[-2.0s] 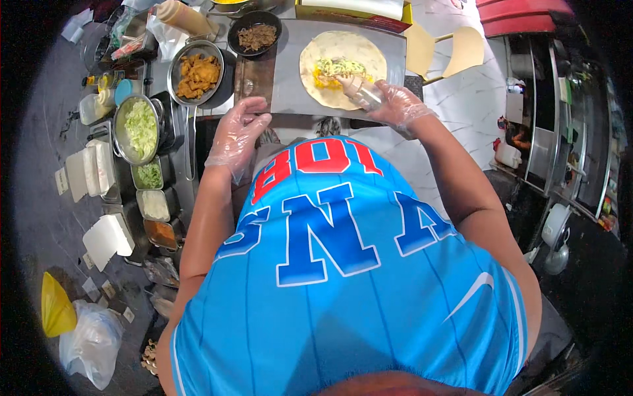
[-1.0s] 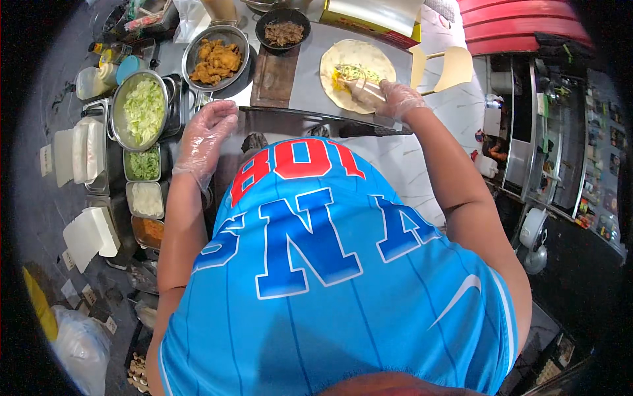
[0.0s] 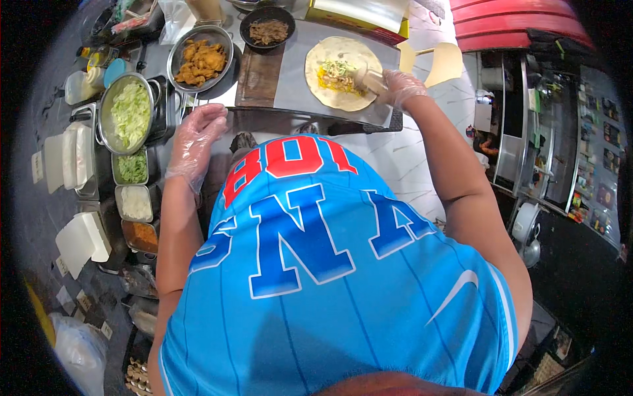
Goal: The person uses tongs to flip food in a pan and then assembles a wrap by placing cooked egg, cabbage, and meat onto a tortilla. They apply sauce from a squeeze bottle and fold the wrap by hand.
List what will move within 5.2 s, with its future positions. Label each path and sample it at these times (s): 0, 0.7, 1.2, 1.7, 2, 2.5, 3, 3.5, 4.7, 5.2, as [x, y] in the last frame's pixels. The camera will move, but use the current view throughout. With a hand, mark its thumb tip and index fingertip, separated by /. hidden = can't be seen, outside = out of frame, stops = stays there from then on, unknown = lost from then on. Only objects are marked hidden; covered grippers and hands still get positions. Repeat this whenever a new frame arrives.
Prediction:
squeeze bottle of light brown sauce: [377, 84] [389, 91] [393, 95] [399, 108] [313, 55] [122, 31] [127, 77] [127, 77] hidden hidden
left hand: [222, 120]/[221, 109] [222, 117]/[222, 106] [225, 115]/[225, 105] [211, 115]/[212, 104] [184, 137]/[186, 124] [154, 204]/[154, 194] [258, 254]/[258, 253] [312, 255]/[319, 253] [334, 209]/[333, 204] [334, 226]/[333, 220]
right hand: [384, 100]/[388, 86] [397, 104]/[399, 93] [402, 109]/[404, 97] [394, 116]/[403, 103] [317, 76]/[322, 46] [164, 39]/[158, 27] [153, 46]/[157, 45] [180, 173]/[175, 170] [184, 335]/[180, 335] [166, 330]/[162, 329]

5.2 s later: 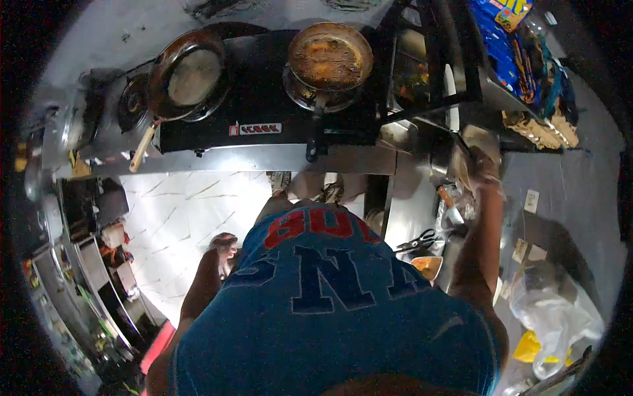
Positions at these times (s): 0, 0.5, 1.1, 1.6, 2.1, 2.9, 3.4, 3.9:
metal tongs with black tips: [462, 147] [433, 128] [370, 79] [359, 67] [358, 60] [369, 64] [355, 64] [349, 44]
golden fried food piece: [322, 54] [322, 54] [322, 54] [315, 66] [316, 68] [313, 52] [313, 52] [315, 46]
left hand: [236, 239]/[238, 239] [215, 216]/[217, 215] [202, 228]/[205, 226] [205, 212]/[208, 211] [203, 216]/[205, 212] [202, 208]/[205, 208] stops
right hand: [467, 156]/[472, 152] [455, 153]/[462, 136] [387, 75]/[384, 71] [398, 71]/[398, 67] [396, 55]/[399, 54] [402, 60]/[405, 60] [386, 58]/[389, 60] [389, 53]/[391, 50]

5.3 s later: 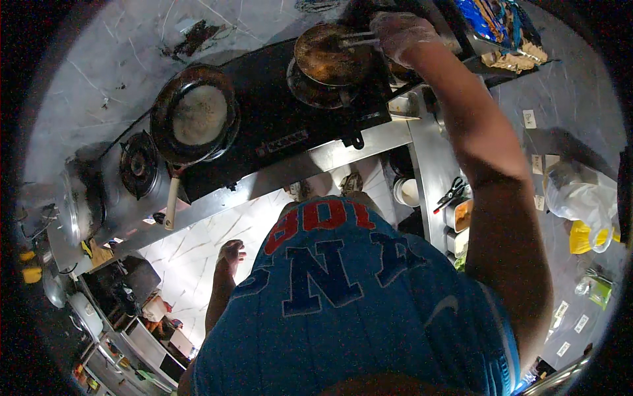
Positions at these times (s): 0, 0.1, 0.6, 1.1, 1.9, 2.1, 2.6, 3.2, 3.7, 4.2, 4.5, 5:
metal tongs with black tips: [356, 40] [358, 41] [428, 121] [428, 85] [420, 84] hidden hidden hidden hidden hidden hidden hidden
left hand: [240, 242]/[242, 242] [240, 240]/[242, 240] [246, 239]/[247, 237] [263, 233]/[263, 232] [311, 211]/[300, 196] [311, 190]/[315, 166] [372, 213]/[383, 202] [374, 274]/[381, 265] [387, 287]/[391, 280] [410, 270]/[411, 262] [439, 293]/[437, 289] [462, 258]/[463, 250]
right hand: [383, 37]/[381, 30] [384, 49]/[387, 42] [450, 148]/[445, 146] [447, 65]/[445, 60] [443, 89]/[443, 79] [448, 178]/[453, 156] [399, 372]/[410, 353] [363, 353]/[360, 353] [324, 353]/[319, 355] [383, 352]/[380, 353] [384, 333]/[376, 332] [358, 341]/[347, 343]

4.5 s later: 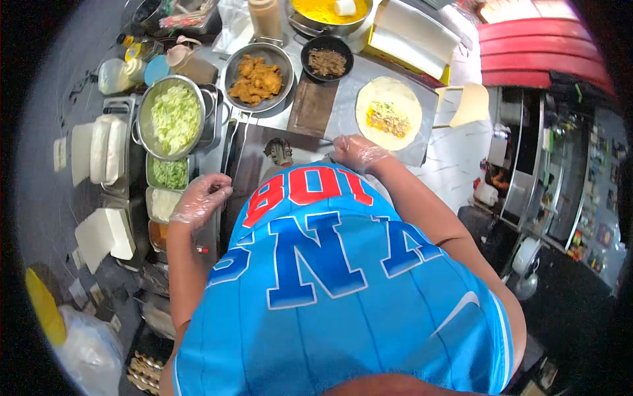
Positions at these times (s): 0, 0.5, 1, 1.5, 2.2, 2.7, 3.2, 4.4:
handful of shredded cabbage: hidden hidden hidden hidden [180, 106] [157, 106] [150, 105] [167, 103]
left hand: [228, 191]/[227, 183] [177, 193]/[172, 190] [170, 152]/[164, 140] [181, 117]/[179, 103] [182, 123]/[187, 99] [161, 116]/[164, 102] [159, 109]/[158, 99] [170, 115]/[171, 91]
right hand: [335, 153]/[343, 154] [371, 152]/[384, 158] [372, 149]/[383, 154] [369, 156]/[379, 161] stops

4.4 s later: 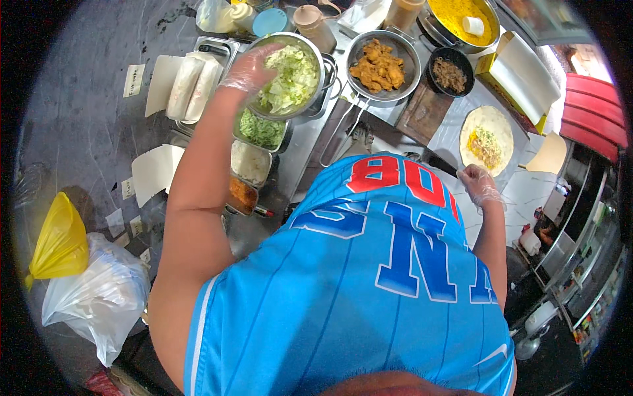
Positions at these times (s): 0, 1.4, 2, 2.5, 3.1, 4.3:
handful of shredded cabbage: [274, 61] [262, 61] [259, 64] [255, 61] [492, 119] [483, 133]
left hand: [275, 75]/[280, 50] [264, 73]/[264, 55] [259, 76]/[259, 58] [254, 71]/[256, 58] [486, 121]/[493, 113] [471, 128]/[480, 121]
right hand: [460, 174]/[466, 180] [461, 175]/[467, 180] [462, 175]/[467, 181] [463, 179]/[468, 185] [508, 169]/[506, 171] [492, 145]/[491, 127]

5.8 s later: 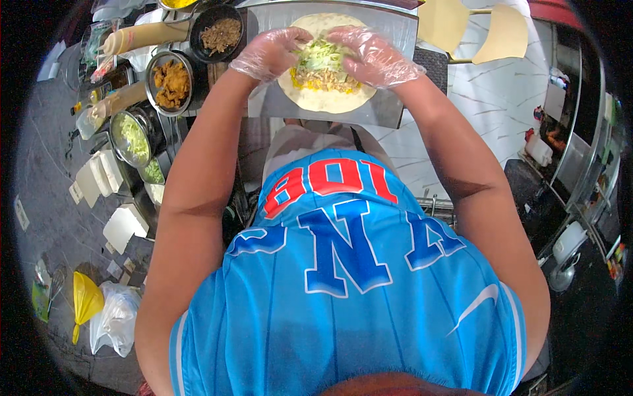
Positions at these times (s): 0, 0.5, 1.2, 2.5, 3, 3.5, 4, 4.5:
handful of shredded cabbage: [321, 56] [324, 58] [320, 57] [338, 55] [338, 55] [338, 55] [335, 57] [333, 59]
small pinch of shredded cabbage: hidden hidden hidden [127, 142] [202, 78] [313, 51] [305, 65] [329, 57]
left hand: [293, 60]/[308, 43] [294, 59]/[306, 43] [259, 82]/[258, 72] [126, 147]/[126, 139] [199, 88]/[202, 75] [302, 56]/[308, 44] [300, 70]/[296, 54] [311, 68]/[320, 41]
right hand: [348, 61]/[331, 43] [366, 64]/[344, 51] [350, 61]/[335, 42] [338, 85]/[346, 69] [394, 80]/[400, 71] [379, 71]/[380, 60] [314, 74]/[302, 50] [361, 65]/[344, 39]

